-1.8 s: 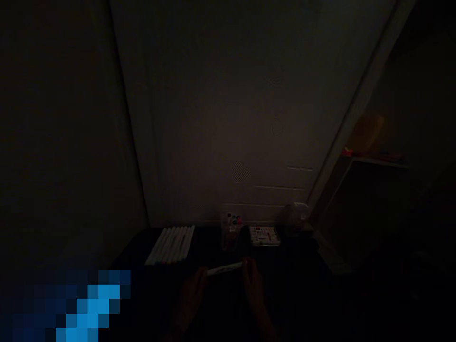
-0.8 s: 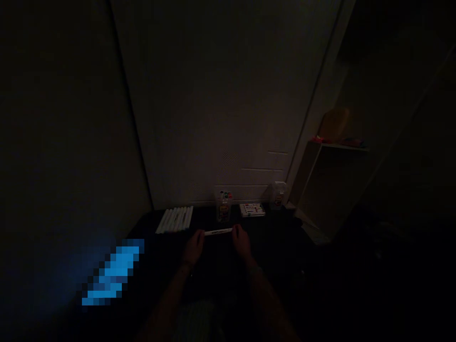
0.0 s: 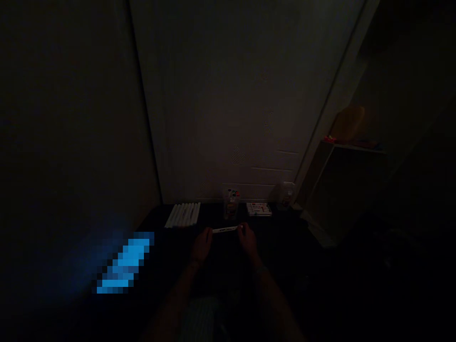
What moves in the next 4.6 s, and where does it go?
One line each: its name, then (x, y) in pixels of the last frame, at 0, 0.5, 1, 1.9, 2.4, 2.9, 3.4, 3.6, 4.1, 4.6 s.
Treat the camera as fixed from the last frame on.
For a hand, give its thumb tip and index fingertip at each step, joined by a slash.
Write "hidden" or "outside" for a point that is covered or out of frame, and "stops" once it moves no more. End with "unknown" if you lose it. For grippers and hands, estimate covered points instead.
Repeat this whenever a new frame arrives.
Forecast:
left hand: (213, 231)/(215, 234) (213, 231)/(215, 234) (212, 231)/(215, 233) (210, 230)/(213, 232) (213, 230)/(213, 229) (209, 230)/(211, 223) stops

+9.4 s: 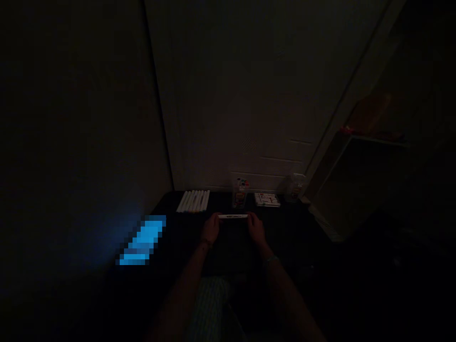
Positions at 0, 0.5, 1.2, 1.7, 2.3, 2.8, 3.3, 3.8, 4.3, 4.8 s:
left hand: (219, 216)/(223, 215) (220, 215)/(221, 217) (217, 217)/(219, 216) (216, 223)/(217, 223) (219, 223)/(221, 226) (220, 219)/(222, 223) stops

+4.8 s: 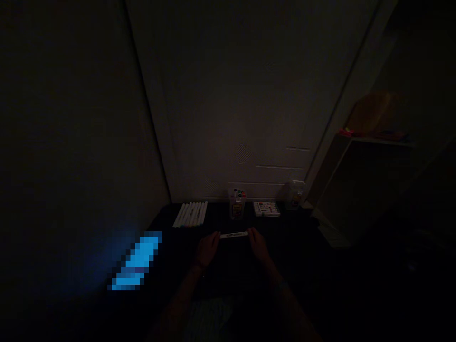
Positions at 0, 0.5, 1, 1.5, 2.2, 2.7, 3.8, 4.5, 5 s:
right hand: (250, 231)/(246, 234) (250, 231)/(247, 233) (250, 231)/(246, 233) (249, 231)/(246, 235) (248, 231)/(245, 233) (245, 233)/(243, 231) (251, 227)/(246, 223) stops

